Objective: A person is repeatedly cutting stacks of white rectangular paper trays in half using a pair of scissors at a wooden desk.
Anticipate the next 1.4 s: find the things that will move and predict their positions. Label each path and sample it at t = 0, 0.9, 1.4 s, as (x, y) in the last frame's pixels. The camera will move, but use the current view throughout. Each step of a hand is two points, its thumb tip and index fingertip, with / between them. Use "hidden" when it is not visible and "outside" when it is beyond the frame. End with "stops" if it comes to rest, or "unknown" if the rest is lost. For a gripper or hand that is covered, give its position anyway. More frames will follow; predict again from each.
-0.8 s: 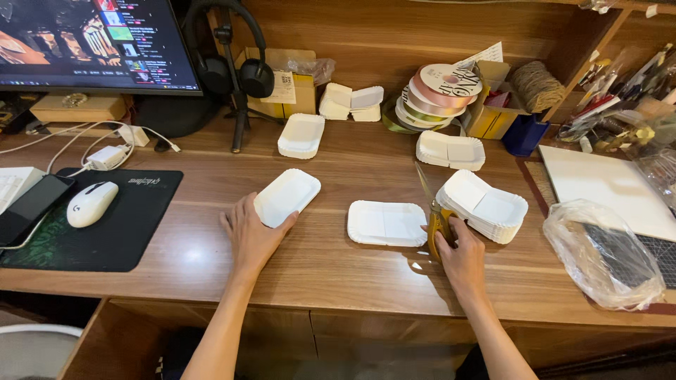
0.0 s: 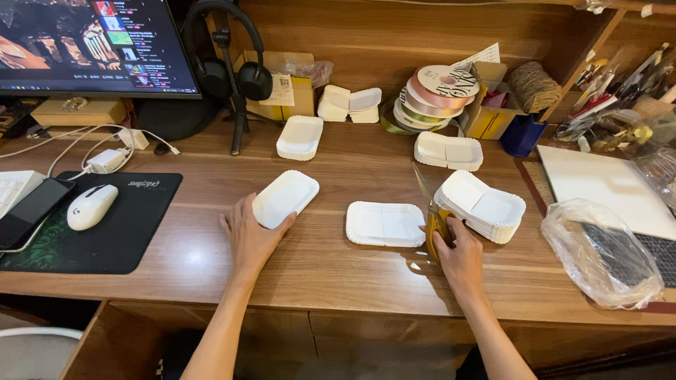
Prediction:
white rectangular paper tray: (286, 197) (285, 196) (260, 189)
left hand: (299, 214)/(257, 194) (294, 207)/(254, 195) (261, 194)/(230, 195)

